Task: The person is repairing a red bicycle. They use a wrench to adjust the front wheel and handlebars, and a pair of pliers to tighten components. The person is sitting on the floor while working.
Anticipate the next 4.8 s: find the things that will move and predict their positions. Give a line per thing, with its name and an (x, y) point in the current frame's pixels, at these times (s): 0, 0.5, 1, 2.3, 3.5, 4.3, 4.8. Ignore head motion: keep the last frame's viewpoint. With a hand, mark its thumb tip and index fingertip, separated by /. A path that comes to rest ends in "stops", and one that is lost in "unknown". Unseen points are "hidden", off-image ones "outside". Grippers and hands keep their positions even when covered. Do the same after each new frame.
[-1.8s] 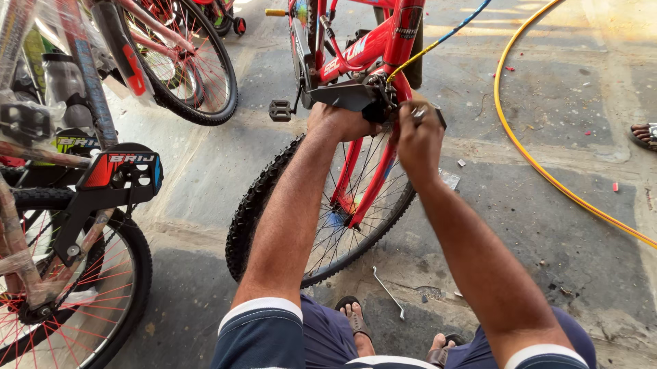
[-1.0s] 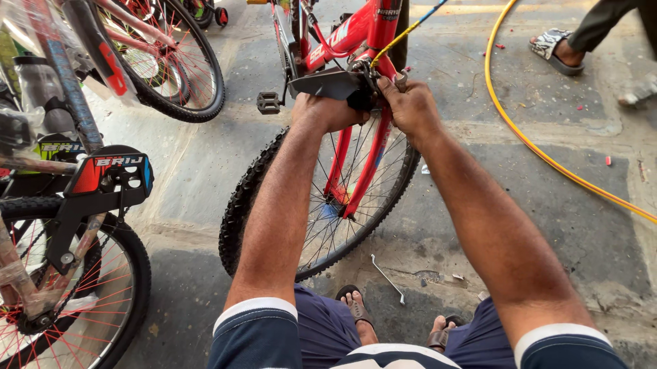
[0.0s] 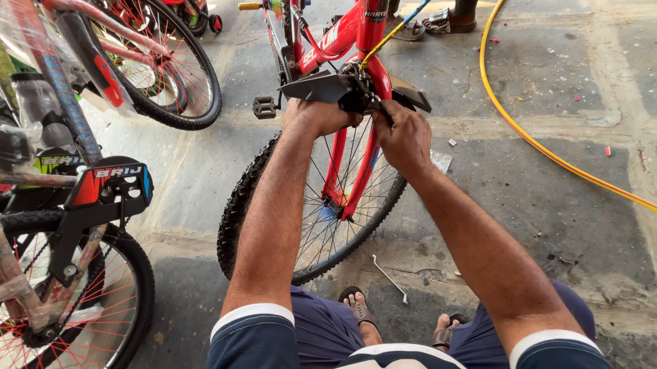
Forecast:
small metal socket wrench: (382, 111) (380, 88) (373, 105) (390, 100) (384, 94) (381, 106) (387, 92)
right hand: (375, 111)/(378, 106) (384, 95)/(388, 96) (369, 110)/(372, 108) (387, 106)/(392, 103) (382, 96)/(391, 103) (378, 112)/(382, 115) (390, 94)/(397, 93)

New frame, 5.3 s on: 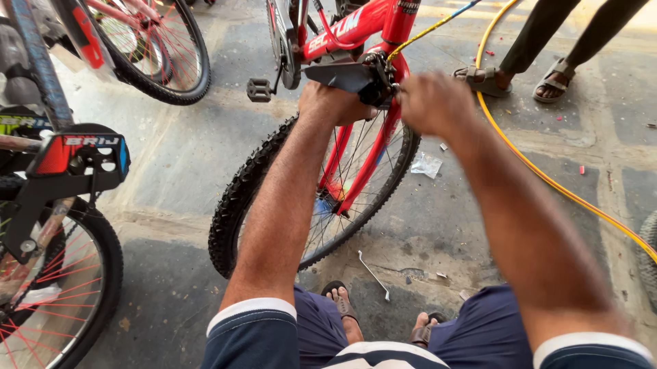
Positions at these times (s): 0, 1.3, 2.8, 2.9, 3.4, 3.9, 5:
red bicycle: (359, 27) (365, 25) (363, 24) (362, 25) (365, 27) (357, 29) (357, 162)
left hand: (373, 116)/(363, 88) (375, 109)/(362, 86) (377, 112)/(365, 85) (374, 113)/(364, 89) (378, 113)/(365, 84) (362, 124)/(332, 104) (277, 163)/(256, 145)
right hand: (398, 91)/(402, 95) (394, 90)/(401, 93) (401, 93)/(408, 104) (401, 95)/(406, 101) (391, 100)/(393, 109) (398, 114)/(400, 116) (496, 171)/(499, 162)

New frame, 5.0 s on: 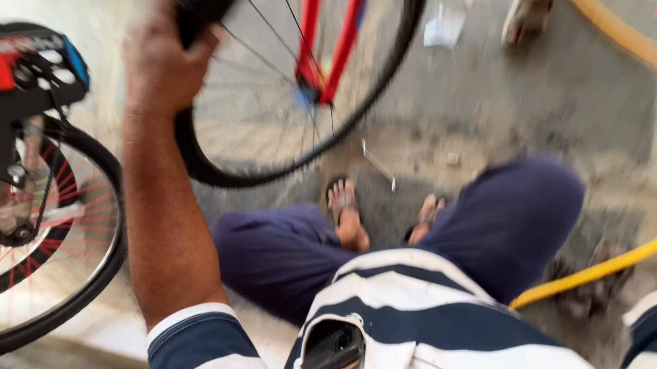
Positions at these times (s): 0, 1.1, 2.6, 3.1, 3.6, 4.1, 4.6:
red bicycle: (334, 21) outside outside outside (399, 61) outside (361, 24)
small metal socket wrench: hidden hidden (548, 126) (560, 113) (615, 127) (519, 155) hidden
right hand: (531, 4)/outside (495, 112)/(521, 87) (506, 124)/(528, 107) (513, 112)/(545, 93) (589, 131)/(596, 97) (508, 151)/(491, 145) (418, 154)/(415, 150)

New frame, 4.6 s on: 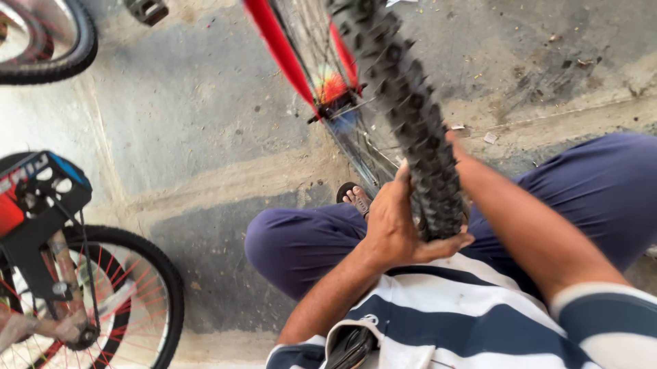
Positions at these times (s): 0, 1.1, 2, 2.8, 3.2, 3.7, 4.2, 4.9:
red bicycle: (303, 41) (257, 11) outside stops
dirty brown rag: hidden hidden outside outside (609, 294) (610, 303) stops
left hand: (466, 240)/(419, 159) (415, 188)/(385, 122) (497, 171)/(489, 128) outside outside outside outside outside
right hand: (416, 141)/(413, 136) (634, 182)/(647, 176) outside outside outside outside outside outside

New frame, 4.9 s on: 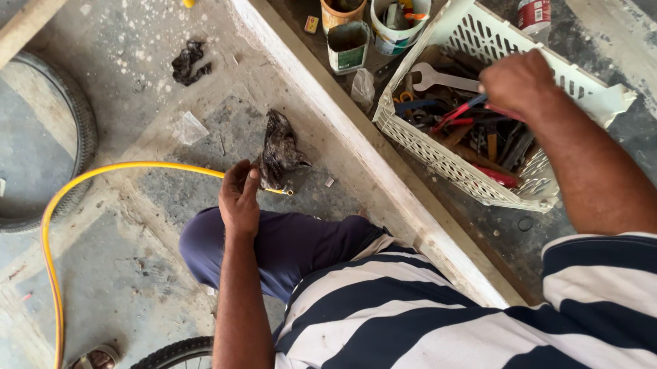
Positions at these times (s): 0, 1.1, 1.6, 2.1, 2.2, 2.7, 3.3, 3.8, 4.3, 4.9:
red pliers with dark handles: (462, 111) (205, 232) outside outside outside outside outside hidden hidden hidden
large silver open-end wrench: (450, 80) hidden hidden hidden hidden outside outside outside outside hidden
left hand: (255, 171)/(248, 162) (238, 219)/(224, 171) outside/(111, 361) outside outside outside outside outside outside unknown
right hand: (488, 105)/(499, 96) (396, 30)/(403, 24) unknown

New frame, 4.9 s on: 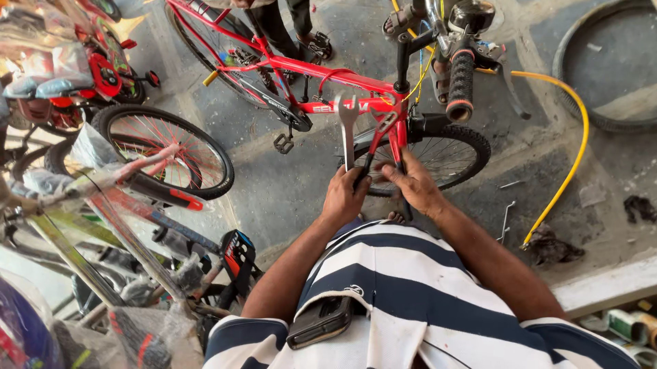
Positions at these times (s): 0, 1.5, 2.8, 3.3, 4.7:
red bicycle: (328, 94) (343, 88) (313, 77) (328, 76) (288, 40)
red pliers with dark handles: (390, 144) (487, 141) (286, 216) (340, 218) (320, 100)
large silver open-end wrench: (348, 138) outside outside outside (353, 73)
left hand: (368, 180)/(363, 171) outside outside outside (338, 108)/(341, 117)
right hand: (389, 167)/(386, 150) (461, 112)/(476, 138) (266, 179)/(269, 203) (290, 181)/(300, 202) (295, 133)/(318, 129)

